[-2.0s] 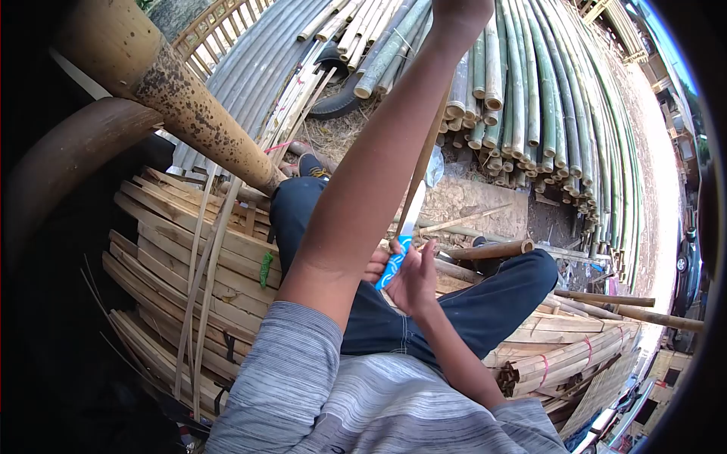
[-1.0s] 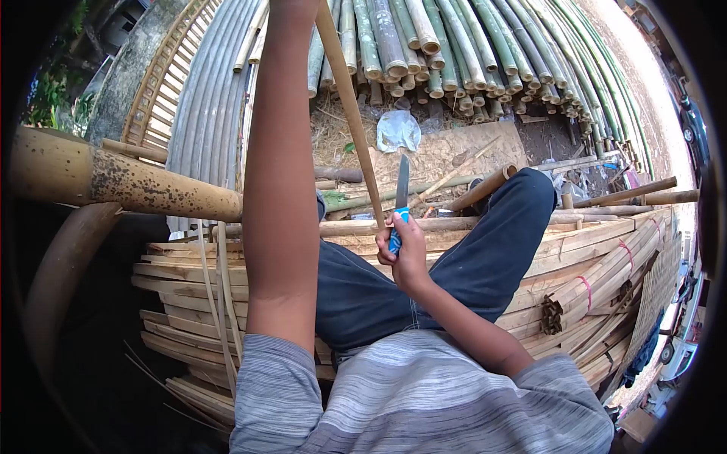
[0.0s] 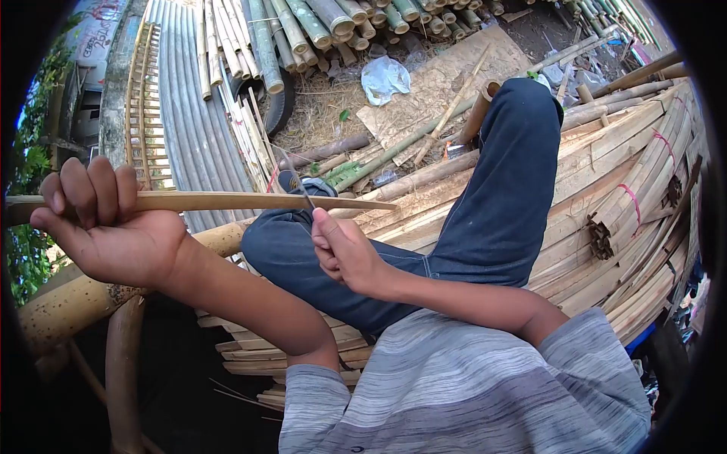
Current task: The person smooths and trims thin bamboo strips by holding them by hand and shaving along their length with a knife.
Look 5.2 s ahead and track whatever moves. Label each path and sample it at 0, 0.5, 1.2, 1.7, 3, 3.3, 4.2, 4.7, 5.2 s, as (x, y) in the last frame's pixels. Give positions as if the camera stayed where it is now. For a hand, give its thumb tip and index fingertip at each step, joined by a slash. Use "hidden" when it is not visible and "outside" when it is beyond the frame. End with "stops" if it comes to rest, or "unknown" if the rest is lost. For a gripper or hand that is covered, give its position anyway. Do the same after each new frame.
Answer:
long thin bamboo strip: (165, 201) (165, 235) (171, 230) (170, 224) (168, 245) (171, 281) (163, 280) (159, 275) (157, 262)
blue-handled knife: (311, 203) (380, 206) (360, 208) (384, 209) (384, 211) (394, 212) (392, 204) (392, 202) (379, 191)
left hand: (36, 213)/(68, 211) (43, 270)/(71, 275) (57, 243)/(82, 273) (52, 238)/(74, 264) (64, 267)/(84, 267) (81, 319)/(101, 320) (85, 313)/(101, 315) (75, 308)/(97, 309) (69, 291)/(91, 289)
right hand: (323, 205)/(332, 246) (384, 205)/(392, 233) (370, 207)/(386, 237) (383, 210)/(397, 234) (388, 215)/(399, 219) (395, 220)/(409, 226) (402, 214)/(403, 213) (404, 206)/(405, 204) (393, 195)/(406, 199)

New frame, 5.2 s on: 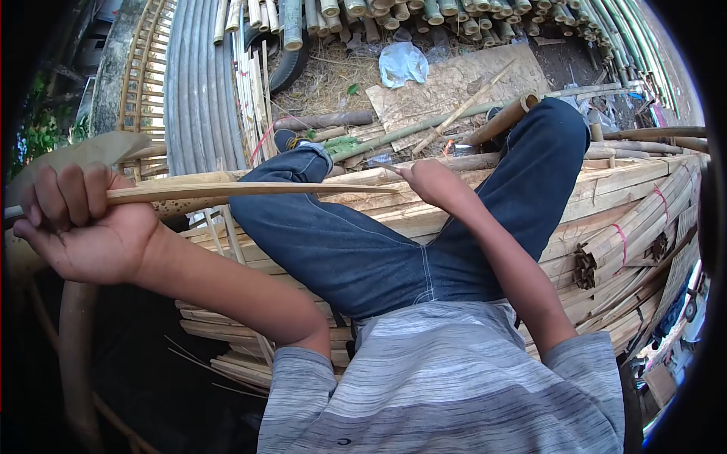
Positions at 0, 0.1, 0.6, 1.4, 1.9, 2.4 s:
long thin bamboo strip: (136, 195) (138, 197) (138, 218) (154, 261) (153, 259) (146, 250)
blue-handled knife: (394, 169) (374, 166) (356, 195) (361, 190) (378, 189) (381, 189)
left hand: (20, 221)/(46, 220) (23, 230)/(48, 235) (25, 257)/(48, 261) unknown
right hand: (409, 176)/(419, 184) (389, 175)/(404, 192) (369, 202)/(388, 221) (375, 196)/(383, 218) (386, 192)/(395, 211) (388, 184)/(398, 205)

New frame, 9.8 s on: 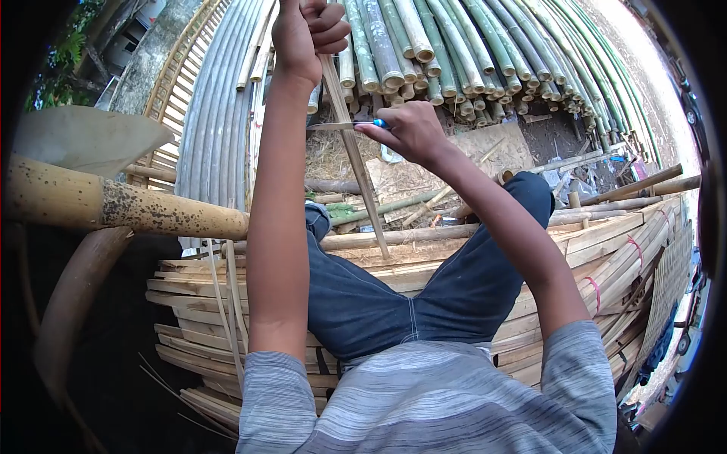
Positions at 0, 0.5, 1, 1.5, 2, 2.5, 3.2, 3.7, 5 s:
long thin bamboo strip: (328, 66) (355, 58) (341, 21) (327, 5) (282, 51) (284, 31) (312, 1) outside outside
blue-handled knife: (369, 125) (399, 204) (394, 202) (389, 167) (417, 175) (419, 172) (388, 85) outside (364, 4)
left hand: outside/(303, 18) outside/(341, 6) outside/(336, 5) outside/(328, 7) (275, 65)/(305, 90) (284, 73)/(314, 103) (361, 83)/(359, 103) (401, 82)/(386, 100) (381, 77)/(376, 92)
right hand: (361, 130)/(396, 130) (393, 202)/(423, 192) (390, 199)/(419, 194) (382, 164)/(407, 167) (408, 179)/(428, 187) (411, 173)/(428, 182) (382, 94)/(418, 90) (365, 10)/outside (357, 28)/(416, 7)

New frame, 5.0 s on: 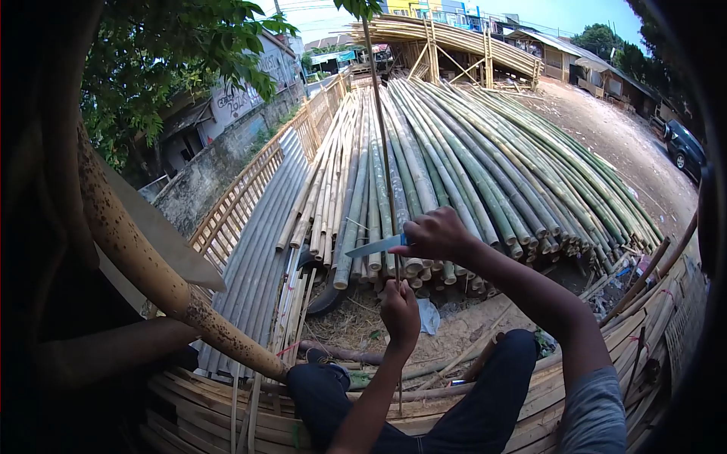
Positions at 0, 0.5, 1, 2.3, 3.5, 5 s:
long thin bamboo strip: (391, 204) (390, 205) (381, 202) (375, 204) (366, 257) (380, 286)
blue-handled knife: (399, 241) (405, 261) (397, 256) (392, 250) (444, 334) (430, 343)
left hand: (405, 281)/(401, 290) (406, 282)/(401, 292) (403, 283)/(400, 293) (396, 283)/(393, 294) (369, 274)/(379, 290) (377, 269)/(384, 285)
right hand: (394, 256)/(426, 242) (399, 268)/(432, 251) (397, 256)/(428, 239) (392, 243)/(421, 226) (445, 326)/(441, 341) (431, 341)/(434, 356)

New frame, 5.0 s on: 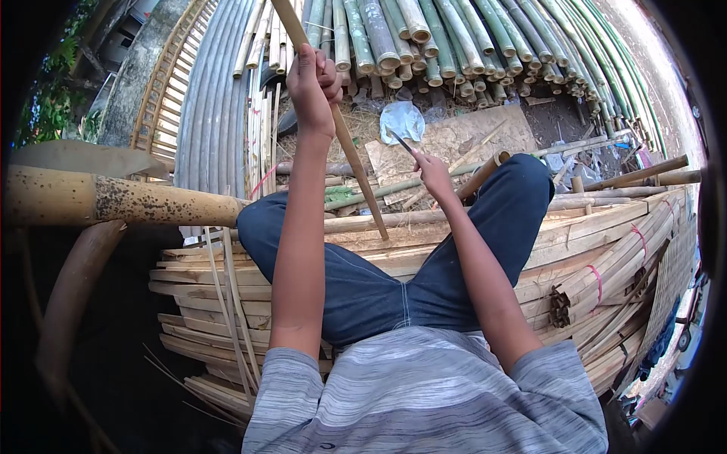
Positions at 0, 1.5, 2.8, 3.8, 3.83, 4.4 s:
long thin bamboo strip: (317, 68) (324, 80) (323, 64) (296, 74) (291, 77) (277, 92)
blue-handled knife: (412, 153) (378, 212) (379, 223) (370, 214) (368, 208) (383, 220)
left hand: (306, 42)/(323, 67) (322, 51)/(336, 84) (326, 57)/(337, 94) (283, 69)/(308, 93) (278, 72)/(304, 95) (266, 90)/(293, 113)
right hand: (414, 151)/(418, 172) (375, 213)/(394, 206) (379, 231)/(397, 223) (370, 222)/(389, 213) (367, 216)/(387, 209) (380, 227)/(397, 221)

